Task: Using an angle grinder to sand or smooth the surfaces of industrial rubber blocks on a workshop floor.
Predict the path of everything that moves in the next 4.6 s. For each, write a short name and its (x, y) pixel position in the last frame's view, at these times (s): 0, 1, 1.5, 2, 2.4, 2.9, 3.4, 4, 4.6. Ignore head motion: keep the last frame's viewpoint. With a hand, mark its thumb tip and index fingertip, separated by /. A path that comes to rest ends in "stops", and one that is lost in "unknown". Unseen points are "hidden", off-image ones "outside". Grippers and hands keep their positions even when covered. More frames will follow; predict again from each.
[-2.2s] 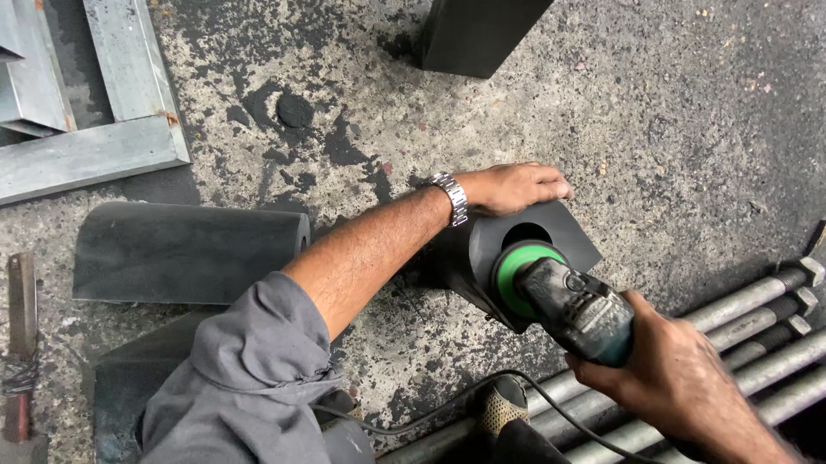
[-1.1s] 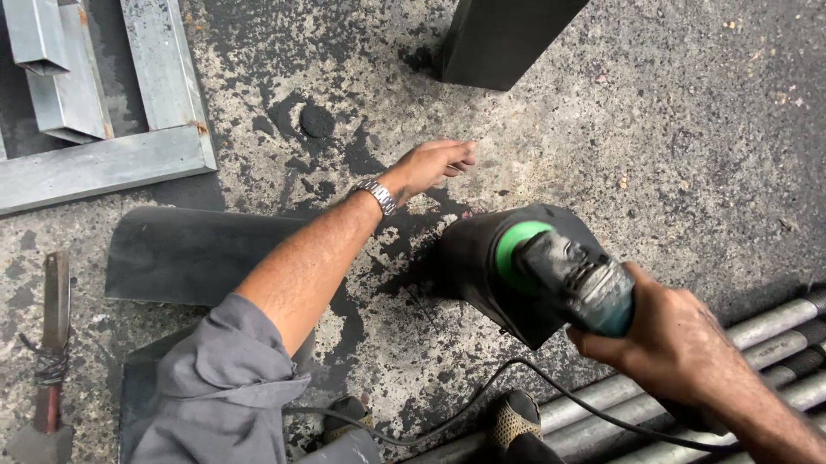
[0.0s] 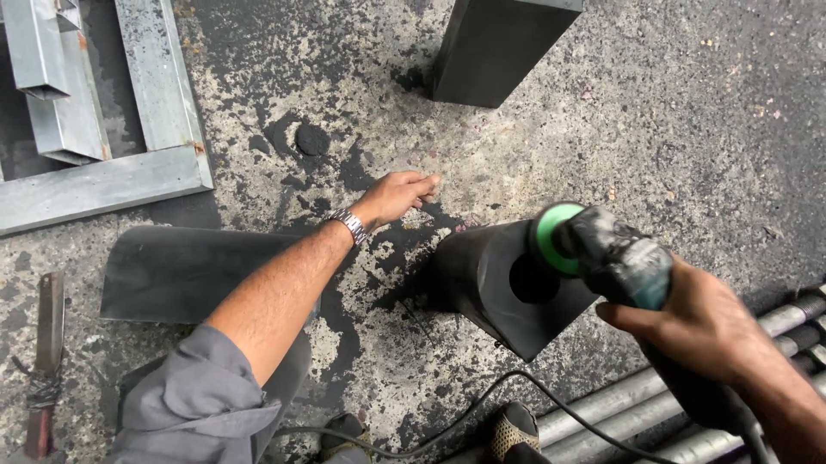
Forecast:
teal angle grinder with green sanding pad: (625, 267) (628, 365) (599, 390) (617, 375) (606, 372) (627, 338) (647, 317) (607, 364) (678, 323)
left hand: (436, 179)/(432, 194) (544, 207)/(531, 204) (541, 207)/(530, 203) (539, 211)/(527, 208) (540, 203)/(531, 203) (539, 204)/(528, 206) (540, 202)/(531, 200) (542, 203)/(529, 203) (536, 198)/(523, 200)
right hand: (612, 323)/(630, 293) (623, 423)/(638, 363) (605, 446)/(612, 385) (614, 430)/(622, 365) (624, 438)/(642, 357) (629, 394)/(650, 342) (633, 370)/(661, 333) (624, 426)/(629, 353) (650, 370)/(682, 343)

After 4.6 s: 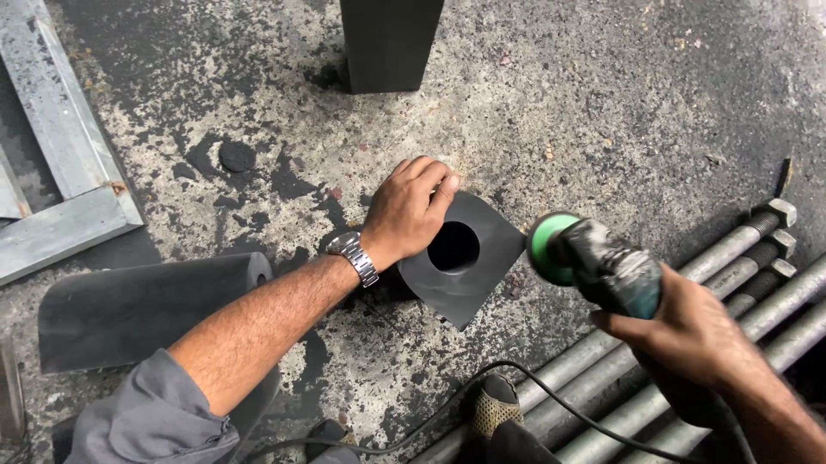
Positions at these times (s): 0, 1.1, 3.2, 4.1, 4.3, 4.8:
teal angle grinder with green sanding pad: (619, 275) (617, 320) (557, 319) (570, 323) (590, 312) (573, 329)
left hand: (454, 178)/(448, 182) (623, 390)/(632, 349) unknown
right hand: (599, 325)/(629, 292) (608, 379)/(627, 354) (550, 371)/(577, 331) (569, 383)/(585, 338) (575, 367)/(599, 334) (573, 388)/(585, 334)

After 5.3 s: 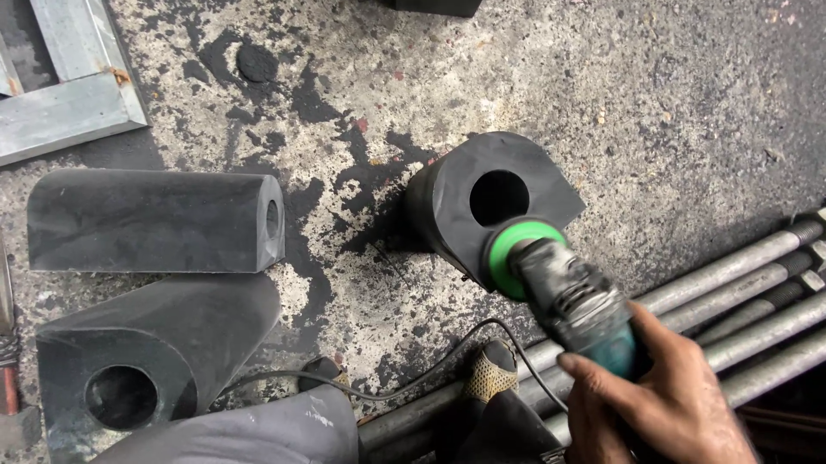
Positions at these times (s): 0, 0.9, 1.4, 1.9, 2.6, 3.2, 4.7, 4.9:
teal angle grinder with green sanding pad: (582, 304) (593, 300) (598, 293) (558, 284) (554, 284) (613, 284) (643, 314) (618, 311)
right hand: (581, 369)/(604, 314) (575, 356)/(608, 313) (577, 348)/(607, 305) (550, 339)/(586, 287) (548, 341)/(586, 293) (587, 340)/(616, 310) (621, 383)/(621, 337) (603, 378)/(602, 336)

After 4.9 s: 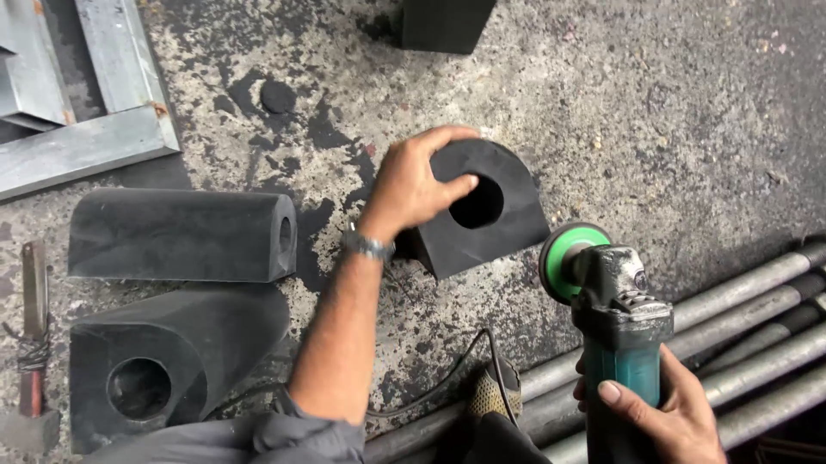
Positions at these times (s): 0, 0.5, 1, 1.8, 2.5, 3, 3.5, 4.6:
teal angle grinder with green sanding pad: (621, 322) (646, 284) (581, 301) (596, 307) (591, 304) (550, 304) (586, 305) (598, 293)
black D-shaped rubber block with hole: (470, 209) (485, 219) stops
left hand: (472, 175)/(473, 128) (612, 394)/(601, 370) (556, 357)/(605, 338) (558, 356)/(598, 337) (551, 357)/(594, 341) unknown
right hand: (608, 388)/(607, 348) (648, 340)/(637, 311) (587, 354)/(598, 321) (589, 359)/(594, 323) (585, 363)/(590, 326) (559, 365)/(586, 332) (590, 355)/(602, 320) (604, 341)/(615, 308)

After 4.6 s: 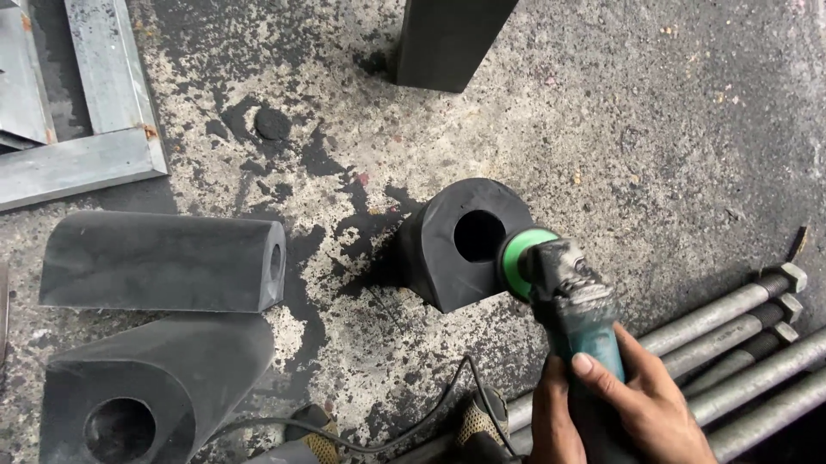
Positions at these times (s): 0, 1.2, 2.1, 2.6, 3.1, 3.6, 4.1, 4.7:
teal angle grinder with green sanding pad: (574, 313) (569, 299) (575, 300) (626, 363) (596, 331) (635, 370) (603, 326) (578, 352)
left hand: (553, 354)/(577, 337) (543, 345)/(575, 322) (543, 342)/(568, 326) (581, 401)/(598, 380) (568, 382)/(584, 364) (577, 387)/(593, 370) (578, 382)/(583, 363) (560, 395)/(576, 370)
right hand: (582, 361)/(591, 327) (580, 351)/(588, 320) (584, 347)/(582, 316) (634, 421)/(631, 378) (605, 384)/(604, 344) (644, 428)/(643, 385) (615, 375)/(609, 342) (600, 396)/(594, 351)

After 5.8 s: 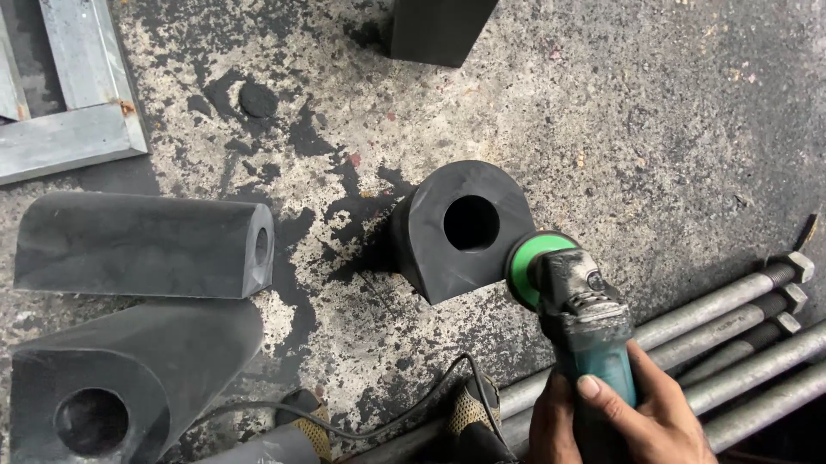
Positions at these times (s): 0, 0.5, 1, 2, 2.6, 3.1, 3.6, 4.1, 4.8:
teal angle grinder with green sanding pad: (586, 326) (550, 323) (549, 309) (563, 306) (524, 296) (566, 306) (571, 319) (550, 325) (536, 325)
right hand: (586, 383)/(590, 336) (561, 383)/(571, 325) (553, 376)/(568, 324) (561, 371)/(570, 322) (534, 357)/(544, 314) (560, 374)/(568, 331) (565, 381)/(572, 334) (569, 386)/(582, 341) (553, 381)/(566, 334)

